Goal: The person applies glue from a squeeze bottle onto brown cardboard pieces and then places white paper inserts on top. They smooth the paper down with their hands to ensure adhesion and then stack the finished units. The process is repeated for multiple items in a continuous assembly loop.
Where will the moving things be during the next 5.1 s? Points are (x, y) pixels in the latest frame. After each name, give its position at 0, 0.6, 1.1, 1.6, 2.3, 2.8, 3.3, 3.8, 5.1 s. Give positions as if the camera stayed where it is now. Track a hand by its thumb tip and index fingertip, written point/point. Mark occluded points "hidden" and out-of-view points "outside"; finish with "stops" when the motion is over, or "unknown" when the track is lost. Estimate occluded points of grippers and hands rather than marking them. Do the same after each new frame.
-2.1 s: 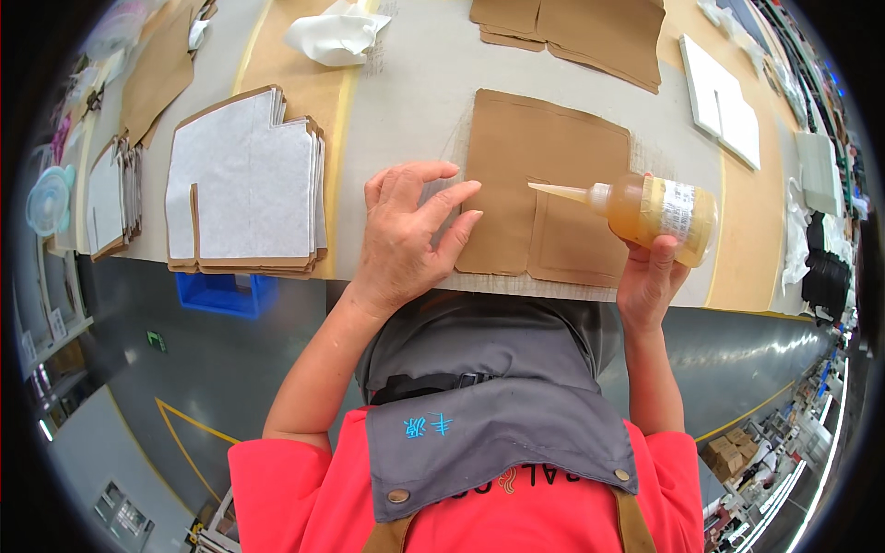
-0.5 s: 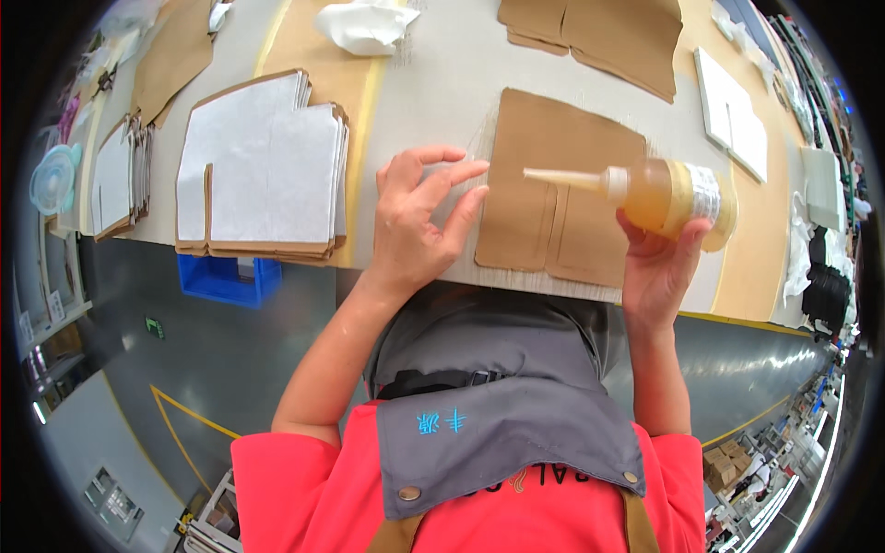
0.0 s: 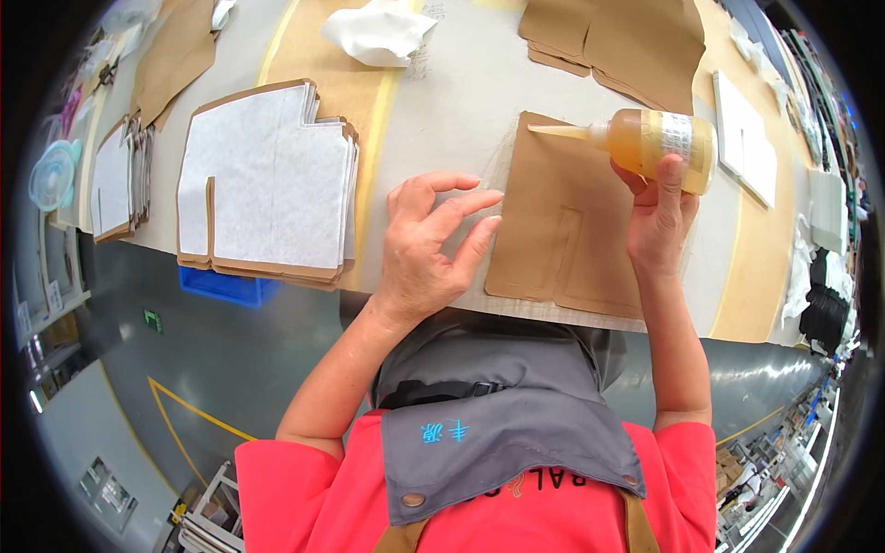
squeeze bottle of amber glue: (647, 144) (634, 220) (613, 297) (765, 279) (770, 292) stops
white slotted paper insert: (747, 138) (747, 138) (747, 138) (747, 138) (747, 138) (744, 133) (747, 134) (748, 134) (851, 229)
left hand: (488, 223)/(493, 201) (487, 217)/(495, 196) (489, 216)/(494, 195) (517, 262)/(539, 223) (731, 449)/(715, 459) (695, 144)/(693, 144) (695, 128)/(707, 129) (699, 126)/(712, 124) (784, 145)/(768, 115)
right hand: (675, 154)/(656, 127) (665, 243)/(651, 198) (612, 355)/(643, 250) (790, 296)/(775, 265) (734, 134)/(737, 136) (722, 124)/(721, 131) stops

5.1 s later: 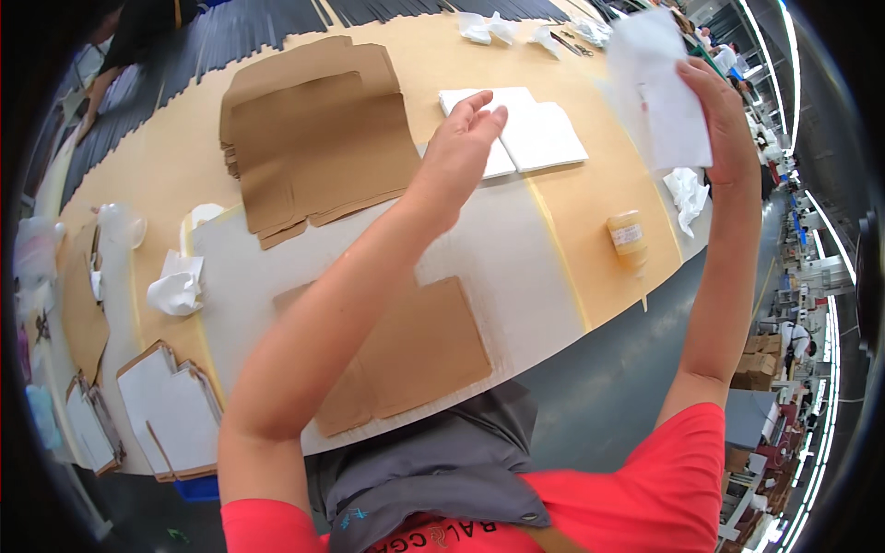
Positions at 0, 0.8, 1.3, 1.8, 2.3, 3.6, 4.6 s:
white slotted paper insert: (661, 94) (368, 340) (387, 372) (379, 347) (380, 340) stops
left hand: (502, 113)/(486, 96) (292, 336)/(366, 312) (316, 395)/(318, 362) (309, 364)/(309, 333) (311, 356)/(312, 327) (328, 364)/(308, 328) (334, 373)/(303, 329)
right hand: (685, 63)/(660, 59) (483, 328)/(457, 310) (472, 364)/(466, 341) (462, 327)/(462, 308) (462, 321)/(464, 298) stops

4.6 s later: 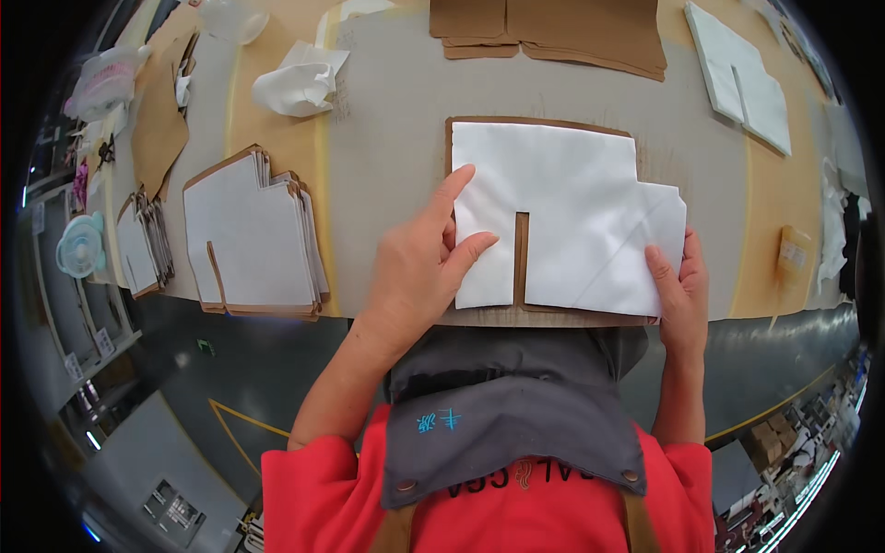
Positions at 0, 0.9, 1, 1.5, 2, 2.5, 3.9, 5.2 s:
left hand: (489, 241)/(469, 174) (480, 253)/(465, 180) (474, 249)/(461, 178) (601, 246)/(627, 215) (615, 252)/(639, 231) (625, 251)/(649, 222) (526, 212)/(550, 151) (492, 191)/(436, 121)
right hand: (653, 247)/(655, 221) (650, 250)/(663, 224) (649, 252)/(665, 226) (659, 257)/(686, 220) (651, 258)/(679, 219) (649, 258)/(679, 216) (607, 329)/(629, 276) (622, 232)/(686, 176)

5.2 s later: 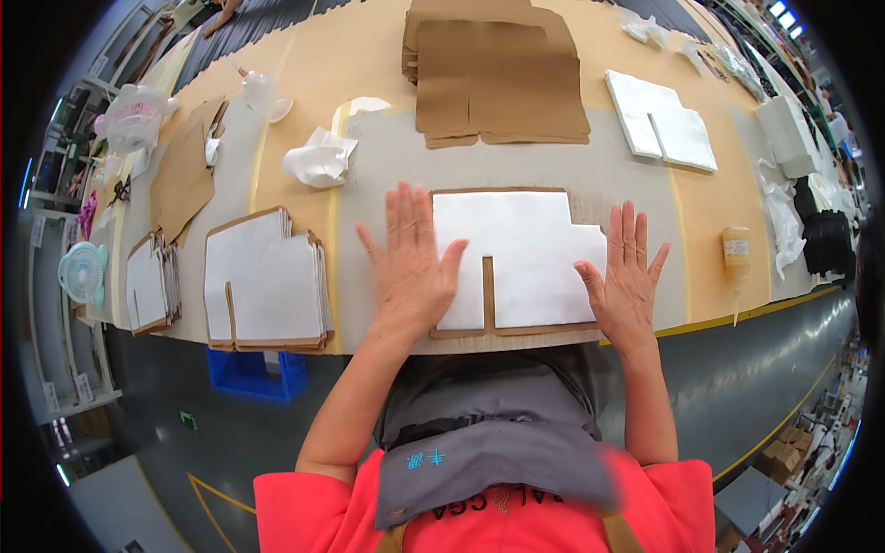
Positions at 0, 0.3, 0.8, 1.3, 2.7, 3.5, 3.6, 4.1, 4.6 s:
brown notched cardboard piece: (514, 263) (514, 263) (514, 263) (514, 263) (522, 243) (514, 262) stops
white slotted paper insert: (516, 260) (516, 260) (513, 259) (510, 259) (616, 333) (676, 232) stops
white slotted paper insert: hidden hidden hidden hidden (515, 231) (516, 260) stops
left hand: (464, 244)/(421, 192) (476, 270)/(435, 213) (430, 249)/(397, 209) (452, 234)/(439, 200) (464, 229)/(457, 207) (531, 335)/(537, 274) (547, 348)/(553, 282) (629, 388)/(649, 328) (521, 336)/(514, 269)
right hand: (571, 263)/(616, 208) (532, 276)/(562, 213) (478, 205)/(482, 203) (485, 211)/(482, 206) (681, 408)/(683, 399) (708, 194)/(705, 169) (694, 192)/(693, 164) (586, 206)/(583, 180) (550, 198)/(560, 179)

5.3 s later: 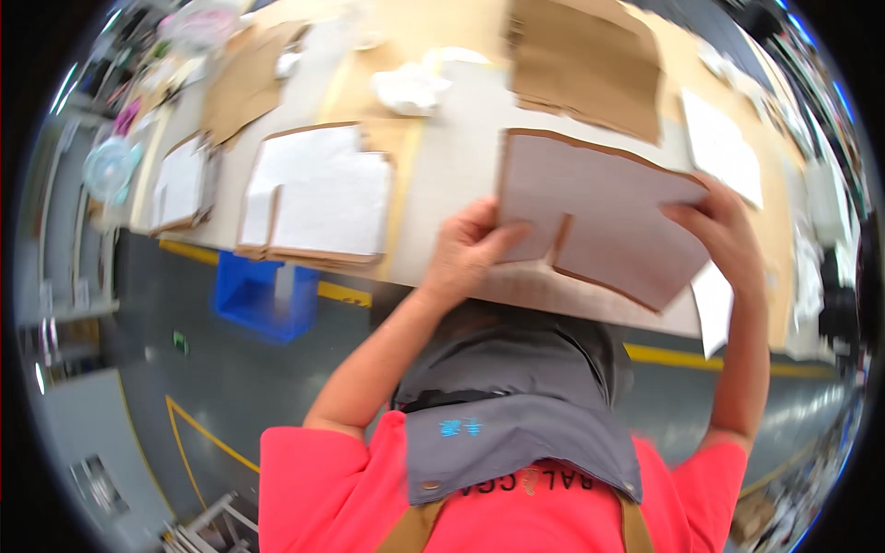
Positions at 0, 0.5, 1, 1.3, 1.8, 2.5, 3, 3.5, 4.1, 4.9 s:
squeeze bottle of amber glue: (764, 293) (764, 293) (764, 293) (764, 293) (764, 293) (764, 293) (764, 293) (764, 293) (753, 246) (707, 141)
brown notched cardboard piece: (600, 214) (322, 185) stops
white slotted paper insert: (600, 216) (322, 185) stops
brown notched cardboard piece: (586, 66) (586, 66) (586, 66) (591, 69) (595, 63) (629, 62) (604, 180) (580, 238) (571, 241) (571, 241)
left hand: (520, 232)/(522, 203) (246, 203)/(251, 183) (262, 184)/(252, 164) (309, 156)/(304, 133) (468, 100)/(467, 91) (613, 50)/(624, 34) (550, 141)/(549, 116) (512, 210)/(515, 162) (550, 299)/(563, 240) (392, 108)/(406, 88)
right hand: (670, 212)/(663, 190) (361, 138)/(375, 138) (555, 95)/(560, 95) (563, 111)/(562, 110) (564, 95)/(565, 99) (658, 108)/(680, 98) (683, 199)/(671, 190) (639, 248)/(654, 229) (755, 265)/(781, 253) (738, 178)/(719, 152)

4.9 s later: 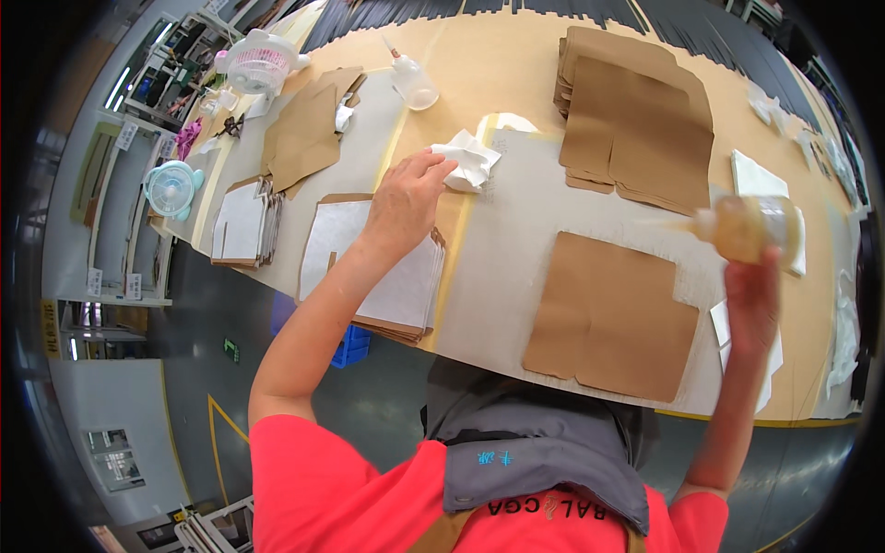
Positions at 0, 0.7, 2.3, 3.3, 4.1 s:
squeeze bottle of amber glue: (744, 229) (560, 168) (645, 301) (678, 339) (732, 338)
crumpled white tissue: (467, 160) (468, 161) (458, 176) stops
left hand: (436, 185)/(449, 164) (464, 183)/(475, 171) (519, 314)/(522, 300) (512, 312)/(517, 303) (502, 310)/(508, 298)
right hand: (775, 257)/(759, 225) (566, 169)/(590, 157) (595, 342)/(672, 269) (626, 366)/(702, 320) (715, 349)/(765, 320)

